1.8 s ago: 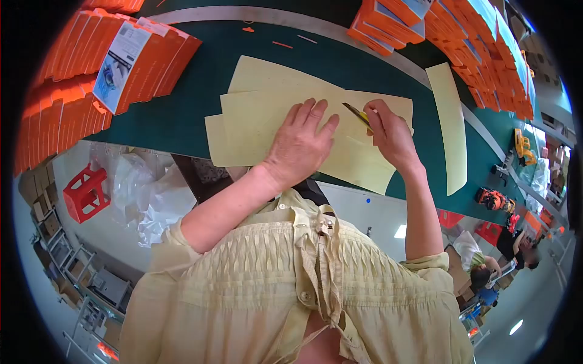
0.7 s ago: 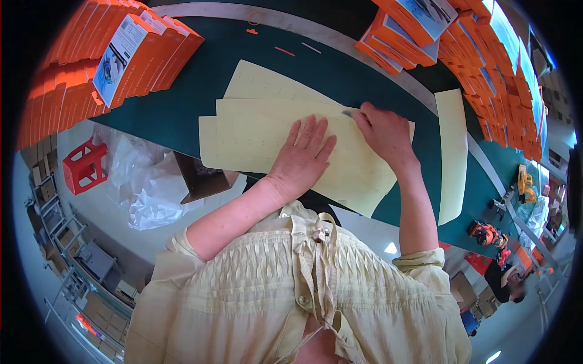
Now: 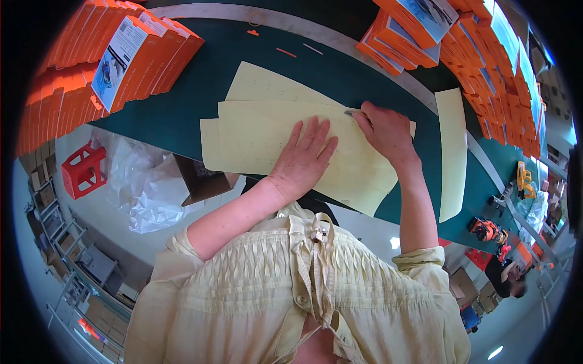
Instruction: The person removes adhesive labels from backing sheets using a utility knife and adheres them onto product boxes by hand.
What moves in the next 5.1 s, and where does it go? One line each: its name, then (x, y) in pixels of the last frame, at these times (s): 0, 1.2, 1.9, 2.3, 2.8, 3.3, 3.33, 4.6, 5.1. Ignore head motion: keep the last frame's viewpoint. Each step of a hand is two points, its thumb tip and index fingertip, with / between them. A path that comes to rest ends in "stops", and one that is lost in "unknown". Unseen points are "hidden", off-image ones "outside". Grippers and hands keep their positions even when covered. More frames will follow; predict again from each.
yellow utility knife: (355, 115) (357, 112) hidden hidden hidden (223, 98) (232, 124) (370, 154) (364, 149)
orange product box: (120, 63) (120, 63) (120, 63) (120, 63) (125, 58) (133, 48) (134, 49) hidden hidden
left hand: (321, 163)/(332, 139) (318, 159)/(331, 139) (142, 114)/(136, 94) (131, 60)/(100, 48) (157, 47)/(124, 26) (141, 55)/(131, 19) (141, 56)/(134, 19) (322, 145)/(335, 122) (335, 157)/(344, 133)
right hand: (357, 116)/(368, 117) (348, 115)/(363, 118) (157, 20)/(182, 42) (133, 21)/(162, 28) (143, 19)/(170, 29) (201, 54)/(208, 82) (209, 72)/(213, 98) (374, 166)/(373, 152) (372, 162)/(366, 148)

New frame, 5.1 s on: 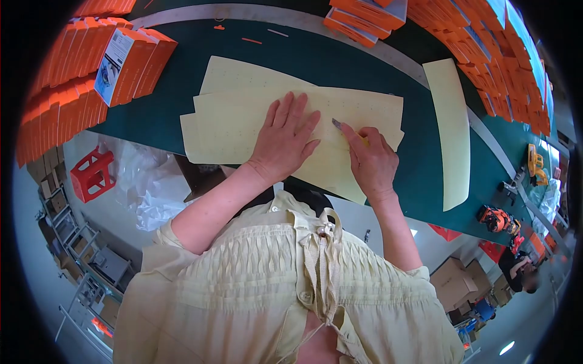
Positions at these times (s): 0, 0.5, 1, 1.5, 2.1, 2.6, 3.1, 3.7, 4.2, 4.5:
yellow utility knife: (344, 130) (340, 124) (286, 89) (109, 106) (103, 109) (110, 109) (102, 91) (196, 135) (359, 107) (352, 99)
clear round sticker: hidden hidden (272, 66) (103, 100) (98, 103) (105, 104) hidden hidden hidden hidden
left hand: (312, 141)/(318, 114) (312, 142)/(317, 115) (299, 138)/(301, 118) (95, 94)/(101, 92) (98, 102)/(104, 82) (99, 102)/(105, 83) (99, 101)/(107, 82) (112, 122)/(113, 109) (330, 144)/(332, 115) (331, 145)/(332, 115)
right hand: (355, 144)/(345, 128) (352, 141)/(337, 121) (301, 107)/(276, 79) (116, 107)/(101, 99) (108, 114)/(97, 97) (114, 114)/(103, 94) (100, 98)/(104, 88) (191, 145)/(202, 130) (360, 108)/(370, 105) (354, 101)/(363, 99)

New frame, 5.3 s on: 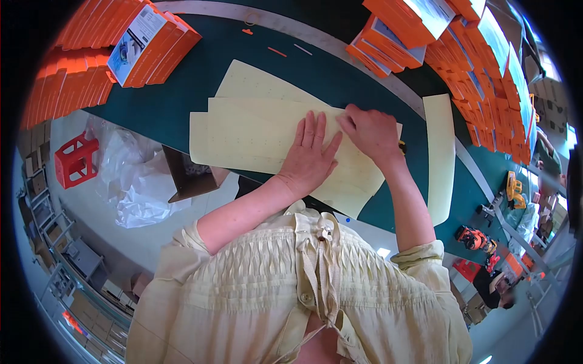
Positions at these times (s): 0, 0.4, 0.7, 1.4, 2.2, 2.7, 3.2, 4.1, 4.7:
yellow utility knife: (372, 130) (331, 80) (357, 113) (374, 130) (274, 64) (175, 28) (193, 55) (228, 107) (293, 158)
orange product box: (138, 44) (138, 44) (138, 44) (138, 44) (138, 44) (138, 44) (135, 40) (147, 38) outside
clear round sticker: hidden hidden hidden hidden (292, 92) (153, 13) hidden hidden hidden
left hand: (332, 163)/(339, 134) (330, 167)/(333, 136) (327, 166)/(333, 137) (329, 165)/(336, 135) (330, 166)/(334, 136) (132, 87)/(129, 71) (145, 38)/(125, 20) (155, 40)/(154, 9) unknown
right hand: (342, 118)/(355, 121) (315, 57)/(324, 73) (359, 111)/(364, 112) (358, 117)/(363, 117) (297, 95)/(312, 101) (153, 12)/(168, 21) (158, 8)/(171, 16) (208, 62)/(216, 80) (275, 148)/(273, 150)

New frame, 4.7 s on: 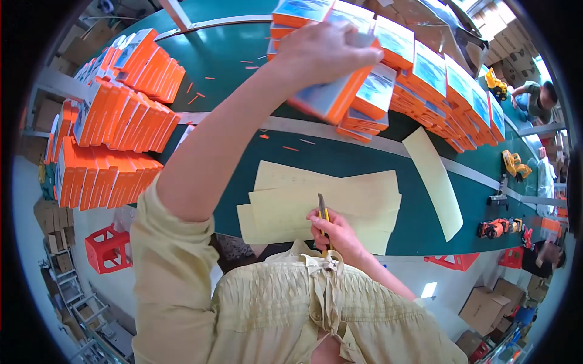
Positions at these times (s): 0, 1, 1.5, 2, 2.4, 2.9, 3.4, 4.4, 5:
yellow utility knife: (325, 221) (362, 208) (375, 203) (368, 202) (366, 201) (354, 189) (207, 189) (188, 186) (182, 173)
orange product box: (186, 136) (186, 136) (186, 136) (186, 136) (186, 136) (186, 136) (186, 136) (191, 154) (189, 153)
clear round sticker: hidden hidden hidden hidden hidden (342, 175) (191, 179) hidden hidden
left hand: (373, 60)/(346, 33) (332, 167)/(325, 153) (359, 226)/(359, 206) (357, 226)/(356, 206) (356, 226)/(355, 205) (359, 228)/(354, 208) (170, 195)/(163, 192) (175, 181)/(176, 167) (174, 178)/(177, 166)
right hand: (312, 217)/(311, 219) (410, 175)/(403, 168) (380, 208)/(376, 201) (375, 208)/(369, 200) (373, 206)/(365, 197) (362, 195)/(349, 182) (219, 195)/(199, 183) (193, 193)/(183, 175) (177, 179)/(187, 173)

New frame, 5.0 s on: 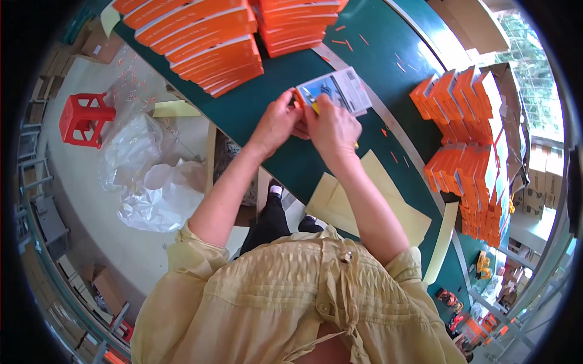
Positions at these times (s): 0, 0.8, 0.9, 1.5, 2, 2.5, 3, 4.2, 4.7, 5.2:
yellow utility knife: (315, 106) (422, 225) (420, 223) (418, 217) (418, 215) hidden hidden hidden (398, 240) (404, 237)
orange product box: (332, 94) (333, 95) (333, 95) (333, 95) (333, 95) (333, 95) (333, 95) (340, 94) (467, 163) hidden
clear round sticker: hidden hidden hidden hidden hidden (417, 200) (378, 97) hidden hidden hidden
left hand: (305, 105)/(306, 93) (402, 238)/(412, 225) (400, 238)/(410, 223) (399, 238)/(407, 223) (397, 238)/(406, 222) (398, 240)/(404, 225) (364, 130)/(366, 109) (359, 111)/(364, 83) (483, 165)/(482, 139) unknown
right hand: (305, 108)/(320, 111) (424, 226)/(424, 225) (423, 224)/(424, 223) (420, 218)/(422, 219) (417, 216)/(421, 219) (422, 204)/(422, 211) (381, 99)/(379, 118) (384, 164)/(378, 180) (398, 236)/(389, 245) unknown

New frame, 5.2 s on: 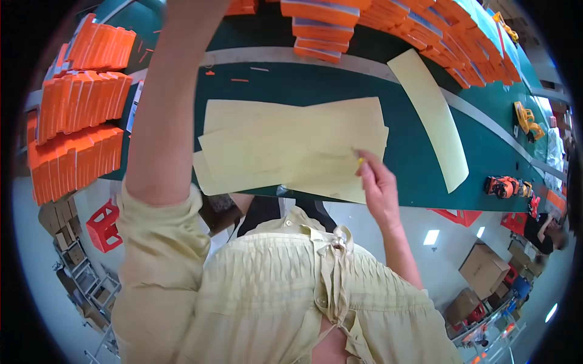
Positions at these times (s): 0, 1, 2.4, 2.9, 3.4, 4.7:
yellow utility knife: (307, 155) (352, 133) (348, 133) (341, 112) (153, 136) (141, 131)
clear round sticker: hidden hidden hidden (332, 100) (140, 127) hidden

